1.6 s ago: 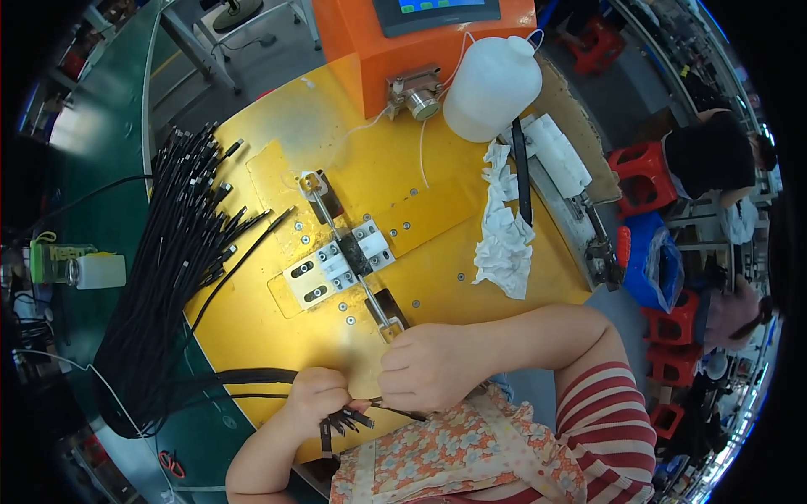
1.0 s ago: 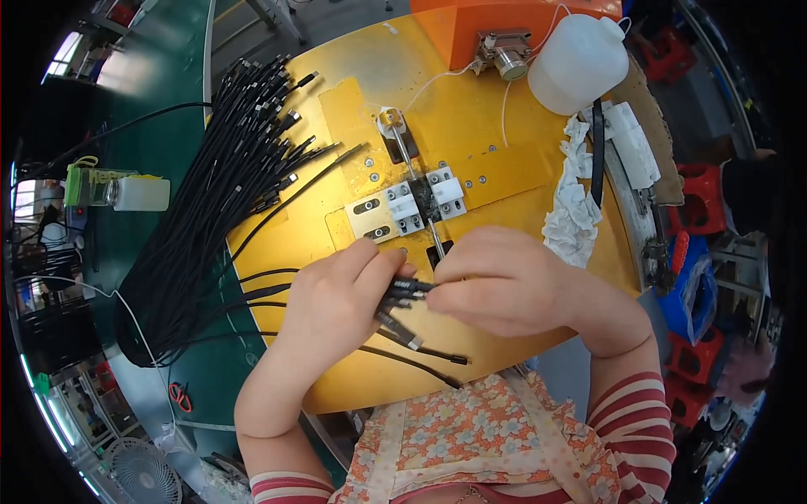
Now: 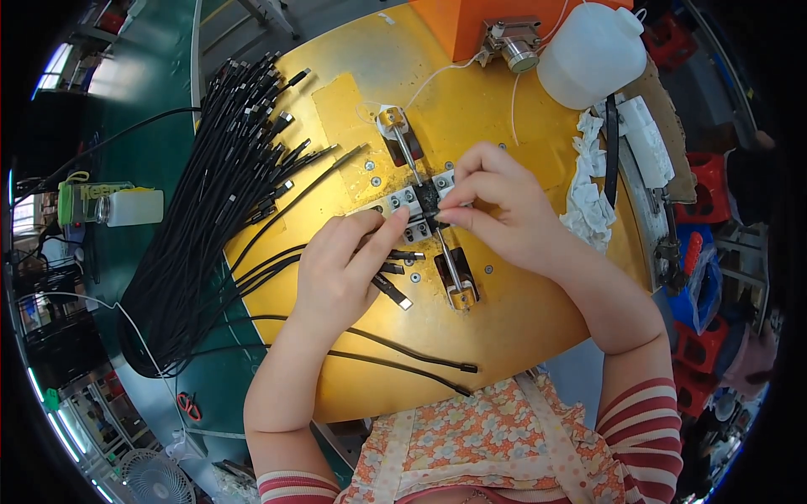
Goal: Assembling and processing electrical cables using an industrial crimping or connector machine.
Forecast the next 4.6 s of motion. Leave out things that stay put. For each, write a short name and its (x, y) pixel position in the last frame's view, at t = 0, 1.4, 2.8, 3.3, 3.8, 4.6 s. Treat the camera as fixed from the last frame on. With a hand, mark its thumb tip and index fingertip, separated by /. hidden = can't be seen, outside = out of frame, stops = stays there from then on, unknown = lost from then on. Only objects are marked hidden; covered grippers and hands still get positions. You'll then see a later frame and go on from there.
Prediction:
bunch of black USB cables: (282, 262) (282, 280) (289, 273) (290, 275) (281, 273) (298, 319)
left hand: (385, 245)/(403, 214) (382, 248)/(403, 215) (365, 253)/(401, 211) (369, 251)/(403, 209) (365, 256)/(398, 216) (397, 329)/(406, 284)
right hand: (446, 216)/(446, 206) (456, 247)/(451, 238) (442, 209)/(436, 208) (449, 214)/(441, 203) (467, 217)/(449, 207) (431, 332)/(415, 327)

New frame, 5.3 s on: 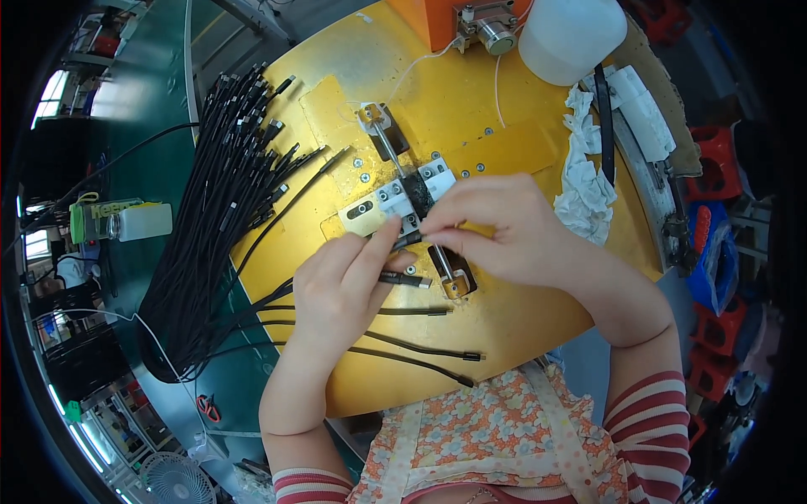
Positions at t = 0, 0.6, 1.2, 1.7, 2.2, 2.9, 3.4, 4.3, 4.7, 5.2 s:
bunch of black USB cables: (282, 290) (282, 280) (284, 282) (277, 284) (286, 299) (285, 291) (280, 296) (293, 348) (283, 355) (384, 362)
left hand: (382, 261)/(392, 225) (372, 241)/(392, 204) (383, 246)/(394, 206) (367, 244)/(382, 214) (402, 283)/(396, 261) (375, 239)/(396, 205) (372, 237)/(395, 204) (383, 345)/(381, 339) (411, 375)/(408, 350) (251, 269)/(236, 254)
right hand: (436, 243)/(431, 234) (447, 208)/(441, 194) (462, 246)/(459, 238) (448, 244)/(445, 239) (445, 266)/(440, 258) (447, 206)/(435, 190) (470, 219)/(437, 195) (463, 218)/(444, 198) (425, 375)/(394, 354) (442, 355)/(428, 345)

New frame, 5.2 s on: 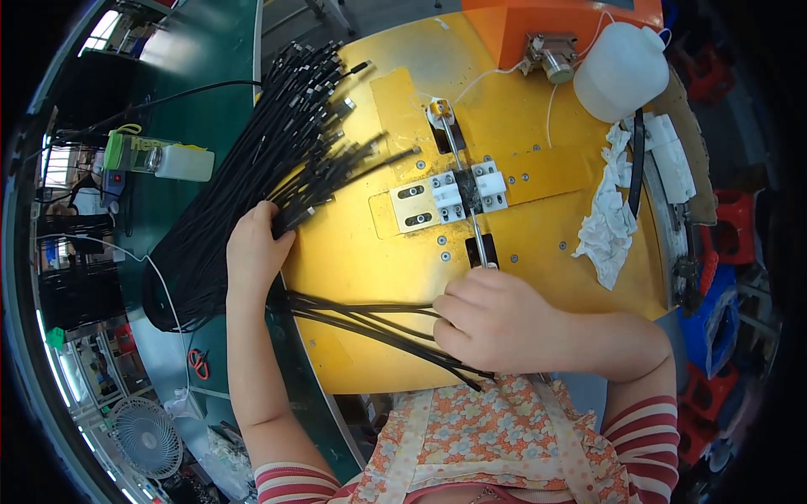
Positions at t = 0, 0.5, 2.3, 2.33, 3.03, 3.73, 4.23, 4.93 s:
bunch of black USB cables: (288, 214) (250, 197) (312, 284) (312, 283) (324, 263) (321, 251) stops
left hand: (283, 232)/(272, 214) (245, 207)/(237, 177) (417, 275)/(442, 234) (418, 273)/(442, 233) (432, 265)/(431, 241) (425, 229)/(432, 202) (410, 234)/(439, 200) (416, 239)/(439, 202)
right hand: (457, 343)/(447, 331) (452, 362)/(433, 313) (494, 265)/(461, 247) (487, 267)/(456, 253) (483, 261)/(480, 246) (479, 218)/(472, 206) (483, 201)/(480, 191) (484, 233)/(483, 224)

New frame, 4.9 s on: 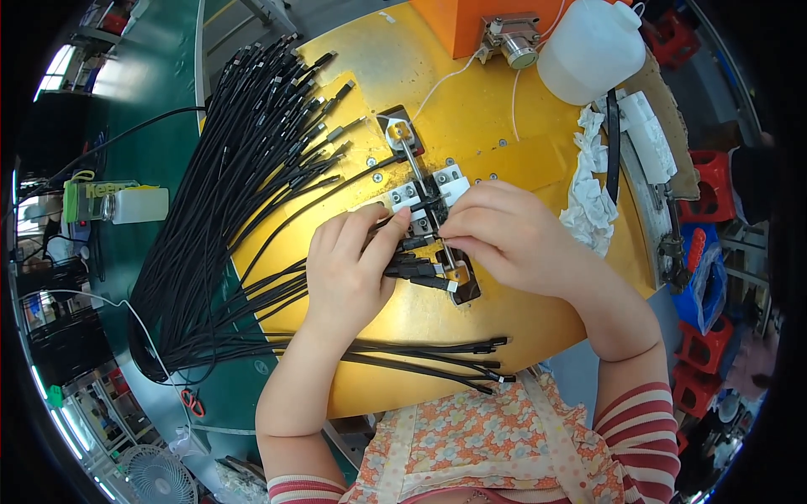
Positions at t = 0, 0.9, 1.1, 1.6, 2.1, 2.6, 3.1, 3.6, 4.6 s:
bunch of black USB cables: (290, 282) (284, 314) (287, 311) (292, 308) (285, 276) (285, 281) (282, 283) (284, 318) (284, 271)
left hand: (384, 255)/(404, 215) (373, 320)/(404, 274) (379, 316)/(408, 271) (387, 309)/(420, 264) (368, 255)/(409, 206) (387, 248)/(411, 207) (374, 249)/(396, 212) (401, 318)/(411, 283) (376, 246)/(412, 209)
right hand: (457, 245)/(454, 236) (462, 269)/(459, 259) (451, 274)/(450, 261) (461, 263)/(456, 255) (453, 203)/(449, 195) (446, 249)/(429, 238) (463, 242)/(451, 231) (463, 293)/(451, 283) (452, 205)/(450, 195)

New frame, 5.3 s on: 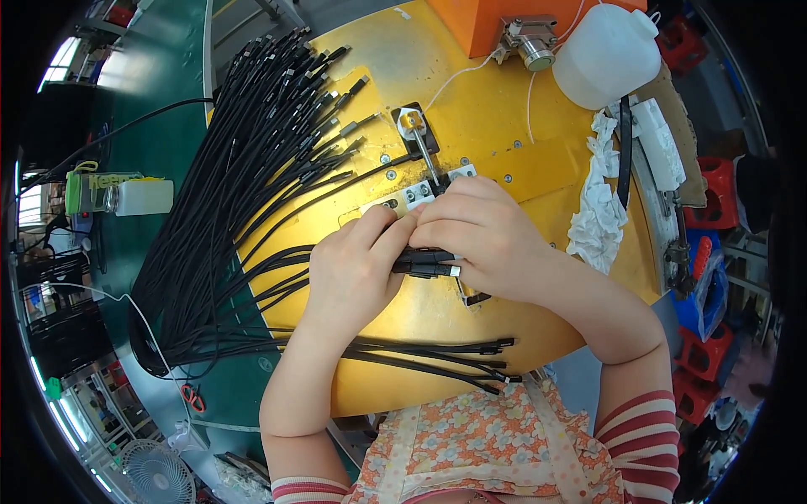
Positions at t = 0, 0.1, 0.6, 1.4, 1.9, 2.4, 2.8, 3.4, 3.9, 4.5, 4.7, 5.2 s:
bunch of black USB cables: (293, 270) (291, 272) (280, 281) (326, 335) (316, 369) (327, 392) (327, 330) (293, 346) (296, 299) (299, 278) stops
left hand: (402, 252)/(418, 214) (401, 250)/(416, 215) (378, 253)/(405, 216) (412, 358)/(426, 343) (393, 397)/(396, 387) (349, 348)/(351, 330) (350, 314)/(345, 302) (410, 291)/(424, 263) (416, 280)/(422, 256) (400, 248)/(421, 214) stops
right hand: (441, 247)/(420, 239) (446, 244)/(434, 239) (480, 248)/(482, 237) (538, 348)/(518, 340) (487, 351)/(473, 331) (389, 308)/(382, 294) (368, 290)/(366, 271) (487, 295)/(474, 285) (467, 277)/(464, 262) (464, 211)/(467, 203) (472, 209)/(469, 199) (473, 250)/(457, 234)

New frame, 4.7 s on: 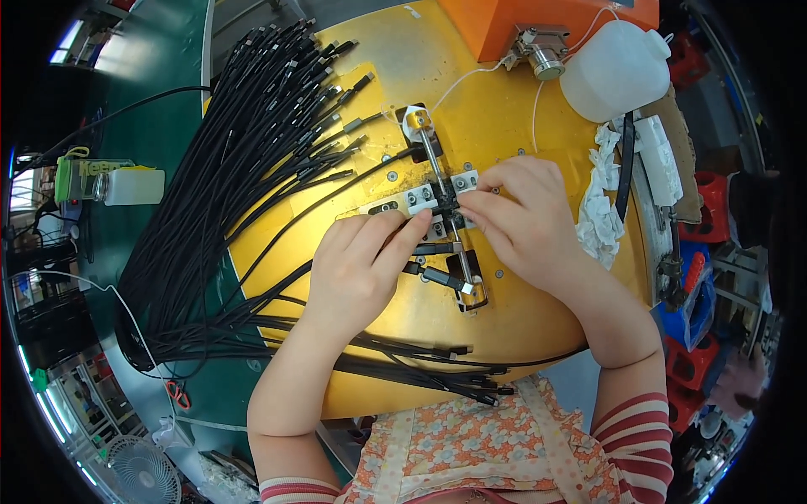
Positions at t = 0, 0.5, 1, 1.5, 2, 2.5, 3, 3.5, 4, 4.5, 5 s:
bunch of black USB cables: (295, 277) (294, 280) (292, 290) (274, 301) (273, 306) (279, 319) (287, 306) (288, 304) (281, 310) (293, 323) (292, 323)
left hand: (399, 248)/(423, 216) (400, 247)/(423, 213) (402, 251)/(422, 216) (376, 259)/(396, 220) (378, 262)/(392, 233) (399, 275)/(422, 224) (393, 246)/(418, 210) (395, 248)/(420, 211) (390, 250)/(412, 213) (436, 307)/(430, 282) (429, 322)/(424, 307)
right hand: (473, 215)/(472, 205) (472, 257)/(458, 241) (493, 244)/(480, 234) (483, 267)/(482, 258) (482, 267)/(485, 259) (477, 234)/(477, 229) (472, 217)/(470, 203) (474, 279)/(462, 267) (480, 262)/(472, 253) (475, 289)/(475, 278) (478, 299)/(478, 294)

